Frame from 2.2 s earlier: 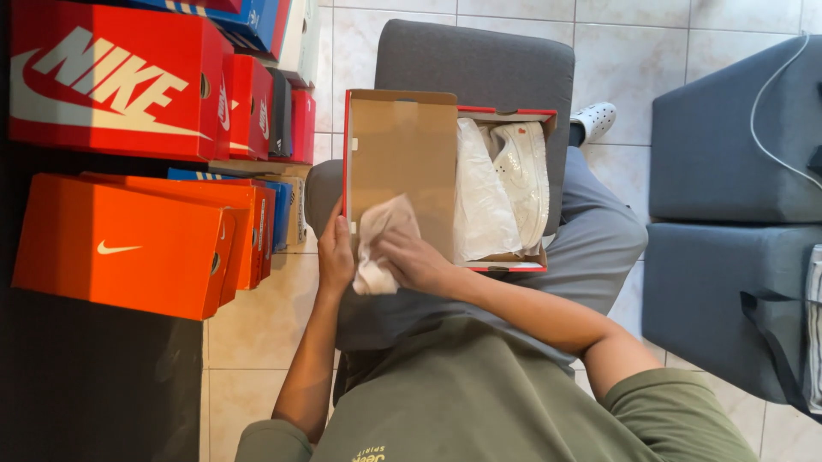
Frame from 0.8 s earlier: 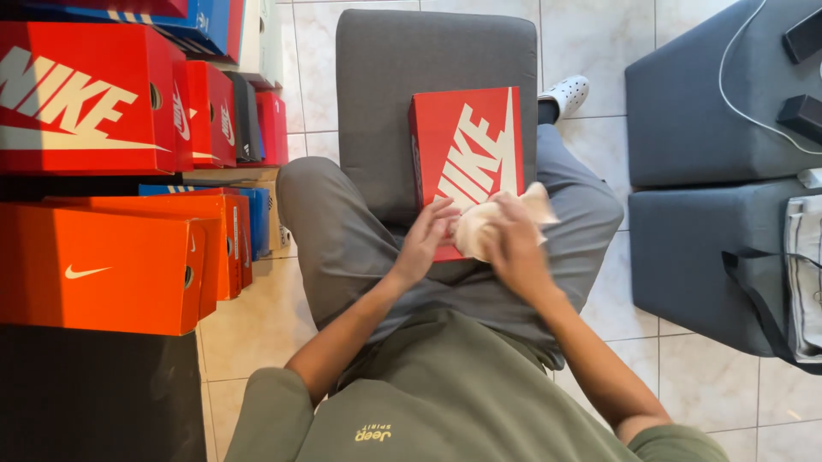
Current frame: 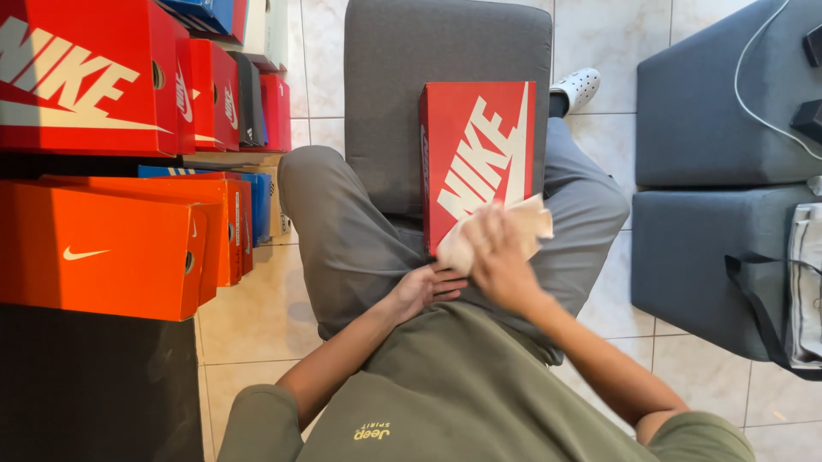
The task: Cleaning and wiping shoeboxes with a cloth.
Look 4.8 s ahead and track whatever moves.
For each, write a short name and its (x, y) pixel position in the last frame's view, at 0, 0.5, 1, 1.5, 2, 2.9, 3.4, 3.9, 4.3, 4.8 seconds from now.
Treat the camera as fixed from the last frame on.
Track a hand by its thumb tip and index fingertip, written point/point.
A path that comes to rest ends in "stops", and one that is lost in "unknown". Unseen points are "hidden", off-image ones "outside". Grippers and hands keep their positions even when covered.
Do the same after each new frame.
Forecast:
red Nike shoebox: (479, 164) (480, 179) (467, 201) (457, 206) (354, 40) outside outside hidden hidden hidden
beige cloth: (495, 234) (462, 93) (545, 223) (538, 222) (541, 227) (538, 233) (538, 231) (531, 232) (516, 202) (528, 235)
left hand: (441, 277)/(454, 268) (456, 266)/(454, 249) (383, 209)/(355, 188) (459, 234)/(437, 235) (331, 85)/(346, 84) outside outside unknown
right hand: (474, 252)/(465, 222) (461, 93)/(461, 74) (538, 211)/(548, 198) (530, 217)/(541, 200) (550, 211)/(521, 222) (544, 218)/(528, 218) (543, 213)/(527, 222) (535, 216)/(523, 216) (517, 201)/(524, 195) (536, 240)/(545, 233)

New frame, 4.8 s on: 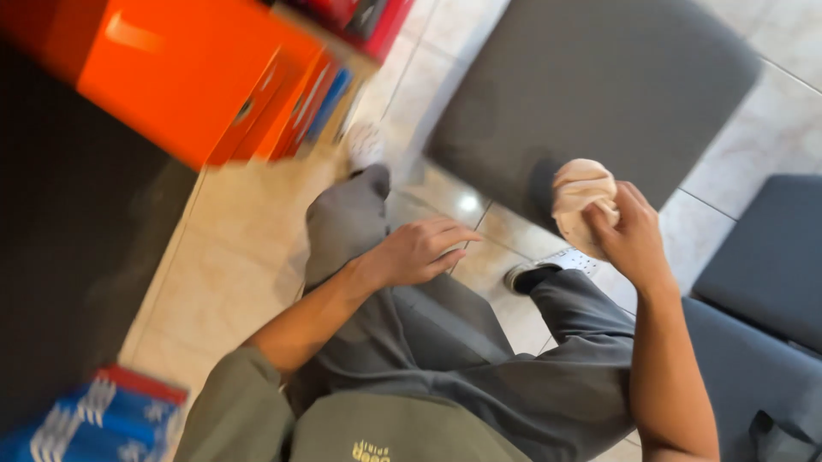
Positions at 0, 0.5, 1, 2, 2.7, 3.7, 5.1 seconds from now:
beige cloth: (583, 200) (533, 331) (472, 377) (438, 329) (461, 327) (454, 312) (666, 211)
blue Adidas shoebox with white stripes: (84, 430) (84, 430) (142, 424) (187, 390) (156, 392) (125, 379) hidden
left hand: (464, 252)/(480, 241) (337, 334)/(352, 326) (184, 438)/(166, 433) (194, 439)/(191, 412) (176, 443)/(170, 416) (108, 381)/(98, 383) unknown
right hand: (589, 208)/(600, 206) (535, 328)/(542, 315) (467, 371)/(468, 355) (432, 323)/(439, 318) (458, 323)/(459, 316) (453, 308)/(454, 300) (678, 212)/(669, 213)

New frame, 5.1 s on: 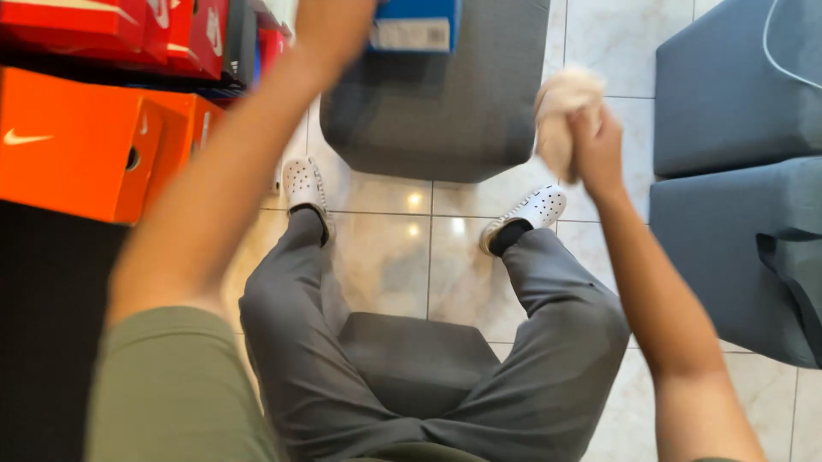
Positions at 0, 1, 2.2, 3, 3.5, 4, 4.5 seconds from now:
beige cloth: (565, 115) (535, 94) (387, 100) (380, 160) (461, 115) (429, 86) (377, 173)
blue Adidas shoebox with white stripes: hidden (446, 79) (431, 127) (431, 126) (432, 126) (421, 135) (416, 135)
dark gray fabric ottoman: (434, 83) (443, 104) (414, 146) stops
right hand: (573, 110)/(571, 116) (519, 103)/(535, 95) (369, 131)/(361, 77) (352, 173)/(361, 146) (435, 123)/(427, 93) (394, 96)/(401, 63) (349, 182)/(340, 148)

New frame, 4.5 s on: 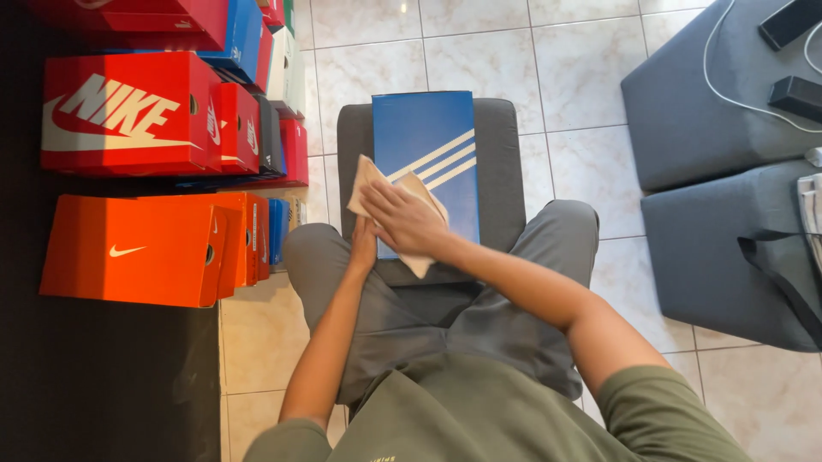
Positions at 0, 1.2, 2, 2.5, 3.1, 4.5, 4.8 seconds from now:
beige cloth: (398, 212) (484, 123) (533, 182) (467, 167) (412, 201) (504, 192) (487, 275)
blue Adidas shoebox with white stripes: (426, 173) (466, 178) (462, 212) (486, 205) (484, 209) (463, 208) (453, 235)
left hand: (371, 210)/(371, 200) (403, 245)/(384, 226) (392, 214)/(384, 195) (405, 228)/(400, 216) (399, 222)/(397, 218) (405, 236)/(397, 236) (417, 212)/(391, 194)
right hand: (373, 223)/(361, 194) (449, 106)/(457, 98) (504, 164)/(503, 148) (438, 157)/(439, 130) (395, 207)/(387, 178) (482, 155)/(499, 172) (489, 229)/(502, 220)

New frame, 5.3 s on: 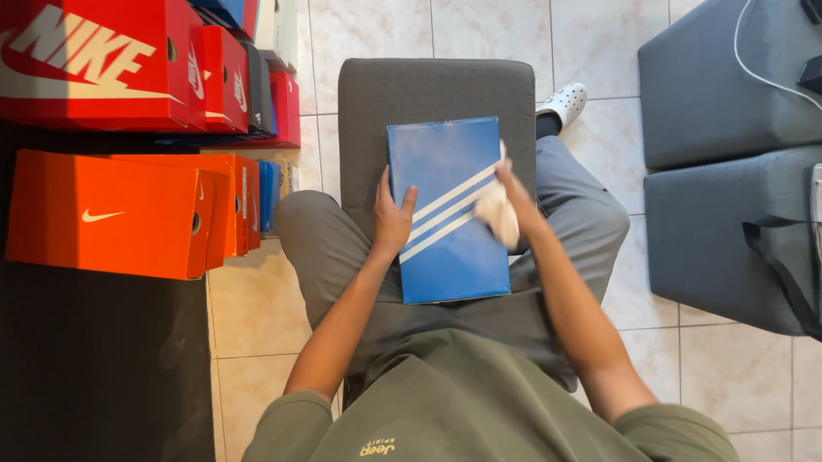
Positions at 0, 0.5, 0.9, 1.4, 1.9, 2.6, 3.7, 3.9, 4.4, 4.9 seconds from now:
beige cloth: (497, 209) (495, 158) (490, 293) (440, 277) (424, 188) (442, 153) (425, 177) (480, 144) (499, 205) (502, 287)
left hand: (412, 188)/(384, 166) (410, 190)/(383, 163) (393, 187)/(379, 166) (388, 185)/(390, 183) (386, 189)/(392, 185) (386, 191)/(392, 188) (391, 195)/(395, 189) (395, 201)/(384, 181) (410, 206)/(397, 175) (400, 207)/(388, 178)
right hand: (497, 164)/(487, 164) (494, 117)/(480, 136) (494, 260)/(500, 237) (410, 296)/(384, 281) (401, 201)/(401, 160) (412, 157)/(421, 113) (405, 191)/(400, 153) (457, 129)/(472, 95) (505, 173)/(499, 175) (507, 254)/(504, 240)

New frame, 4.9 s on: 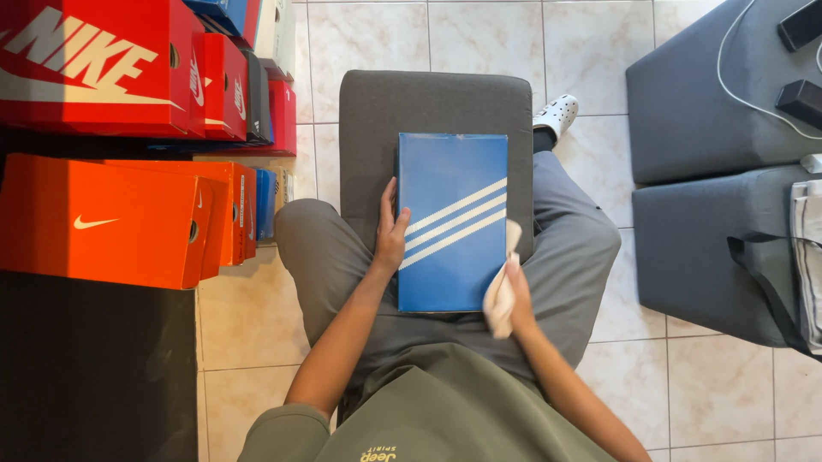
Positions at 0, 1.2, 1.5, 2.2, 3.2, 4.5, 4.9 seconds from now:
beige cloth: (502, 289) (519, 252) (512, 177) (383, 180) (403, 135) (468, 245) (458, 132)
blue Adidas shoebox with white stripes: (452, 222) (452, 211) (448, 169) (452, 164) (451, 171) (459, 183) (464, 185)
left hand: (404, 208)/(393, 180) (387, 214)/(365, 188) (378, 176)/(358, 149) (390, 253)/(371, 236) (411, 248)/(416, 232) (363, 181)/(385, 158) (428, 251)/(415, 199)
right hand: (507, 256)/(504, 243) (531, 209)/(531, 225) (525, 137)/(534, 116) (403, 192)/(399, 160) (389, 146)/(400, 118) (446, 269)/(451, 237) (443, 121)/(450, 91)

